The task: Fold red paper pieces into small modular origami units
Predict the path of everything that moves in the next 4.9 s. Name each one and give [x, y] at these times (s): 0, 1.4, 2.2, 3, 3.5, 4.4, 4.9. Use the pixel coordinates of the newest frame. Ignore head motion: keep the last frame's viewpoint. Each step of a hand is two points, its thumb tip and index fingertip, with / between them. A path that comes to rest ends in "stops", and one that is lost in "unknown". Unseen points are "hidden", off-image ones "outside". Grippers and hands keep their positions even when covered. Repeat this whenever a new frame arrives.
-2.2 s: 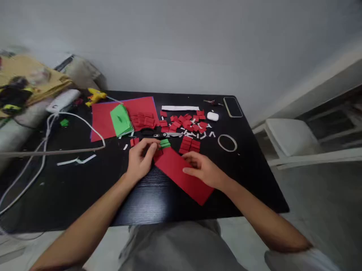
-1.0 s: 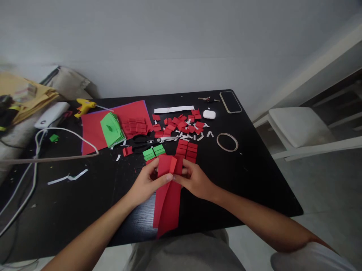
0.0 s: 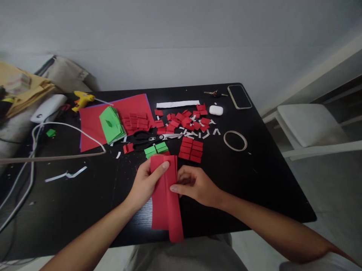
long folded red paper sheet: [166, 196] [162, 204] [160, 204] [157, 206] stops
left hand: [169, 163]/[168, 164] [175, 171]/[169, 178] [175, 173]/[173, 175] [175, 175]/[172, 178] [175, 175]/[172, 178] [175, 176]/[171, 179] [175, 174]/[168, 180]
right hand: [169, 191]/[175, 184] [177, 173]/[178, 174] [178, 177]/[178, 171] [179, 180]/[178, 173] [179, 180]/[178, 174] [179, 181]/[178, 173] [182, 171]/[180, 172]

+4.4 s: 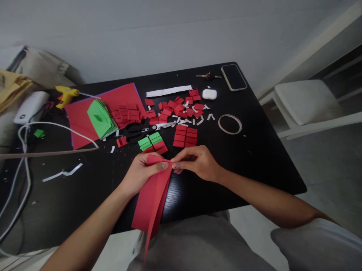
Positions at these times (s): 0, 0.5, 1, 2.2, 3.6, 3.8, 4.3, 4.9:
long folded red paper sheet: [153, 193] [152, 194] [155, 200] [160, 197] [166, 167] [167, 167] [166, 165] [177, 134]
left hand: [170, 164]/[167, 168] [170, 162]/[164, 169] [168, 158]/[162, 173] [174, 167]/[171, 174] [172, 164]/[171, 164] [173, 164]/[172, 163] [172, 163]/[171, 167] [156, 153]/[154, 152]
right hand: [173, 168]/[172, 161] [175, 158]/[175, 160] [172, 165]/[176, 167] [172, 163]/[176, 166] [174, 159]/[181, 162] [174, 158]/[180, 161] [173, 161]/[178, 165] [185, 141]/[184, 146]

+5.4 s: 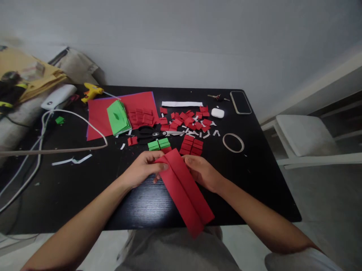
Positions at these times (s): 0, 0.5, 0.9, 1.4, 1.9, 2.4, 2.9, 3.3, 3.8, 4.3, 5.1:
long folded red paper sheet: [184, 190] [186, 188] [189, 193] [190, 192] [192, 192] [193, 193] [195, 194] [195, 194] [194, 196] [194, 193] [192, 191]
left hand: [171, 166]/[166, 167] [179, 166]/[169, 173] [181, 172]/[171, 178] [179, 168]/[172, 177] [179, 174]/[174, 180] [175, 170]/[179, 166] [175, 172]/[180, 168] [174, 171]/[177, 166] [175, 170]/[172, 174] [172, 167]/[169, 172] [168, 165]/[165, 171]
right hand: [183, 159]/[175, 162] [178, 170]/[179, 160] [180, 165]/[180, 162] [181, 163]/[181, 160] [180, 166]/[181, 161] [179, 170]/[181, 164] [178, 171]/[181, 165] [178, 171]/[181, 165] [177, 172]/[179, 167] [179, 168]/[179, 161] [178, 169]/[178, 167]

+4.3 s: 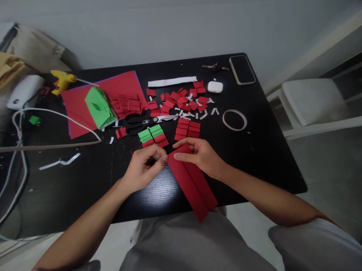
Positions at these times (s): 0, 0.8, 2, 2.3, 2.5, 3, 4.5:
long folded red paper sheet: [192, 181] [190, 179] [179, 169] [176, 171] [172, 171] [175, 170] [175, 168]
left hand: [166, 156]/[164, 162] [162, 154]/[159, 161] [168, 153]/[163, 160] [159, 163]/[156, 167] [154, 170]/[152, 174] [172, 194]/[173, 173] [184, 195]/[177, 171]
right hand: [173, 157]/[173, 148] [172, 159]/[173, 155] [171, 169]/[173, 165] [184, 177]/[182, 171] [196, 172]/[192, 163] [188, 187]/[176, 177] [183, 187]/[175, 170]

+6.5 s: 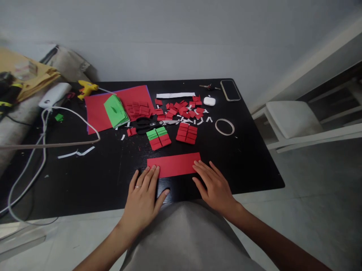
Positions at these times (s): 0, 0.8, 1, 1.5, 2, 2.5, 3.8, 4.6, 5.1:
long folded red paper sheet: [174, 165] [175, 166] [176, 174] [177, 188] [175, 175] [176, 186] [176, 167] [171, 155] [170, 158]
left hand: [167, 189]/[160, 167] [163, 193]/[155, 169] [158, 199]/[153, 176] [154, 184]/[153, 175] [162, 197]/[167, 178] [158, 196]/[162, 194] [182, 166]/[181, 170] [180, 145]/[172, 145] [177, 147]/[175, 140]
right hand: [196, 177]/[190, 166] [195, 182]/[192, 169] [192, 197]/[194, 178] [202, 177]/[198, 168] [184, 197]/[179, 177] [195, 192]/[191, 190] [184, 164]/[184, 157] [180, 134]/[182, 126] [184, 131]/[180, 131]

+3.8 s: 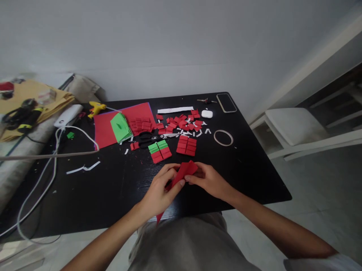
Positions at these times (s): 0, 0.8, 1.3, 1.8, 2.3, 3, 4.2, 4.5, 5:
long folded red paper sheet: [176, 181] [171, 169] [170, 172] [173, 172] [177, 171] [189, 177] [190, 181] [190, 181] [190, 184]
left hand: [182, 180]/[182, 183] [179, 158]/[172, 159] [177, 161]/[175, 154] [177, 164]/[180, 148] [177, 165]/[179, 149] [173, 159]/[175, 150] [176, 160]/[177, 155] [176, 159]/[176, 155] [176, 159]/[173, 165]
right hand: [184, 177]/[184, 170] [179, 148]/[181, 141] [183, 145]/[179, 145] [183, 147]/[185, 144] [182, 149]/[185, 144] [180, 158]/[179, 151] [177, 160]/[179, 152] [178, 161]/[179, 152] [176, 164]/[178, 154]

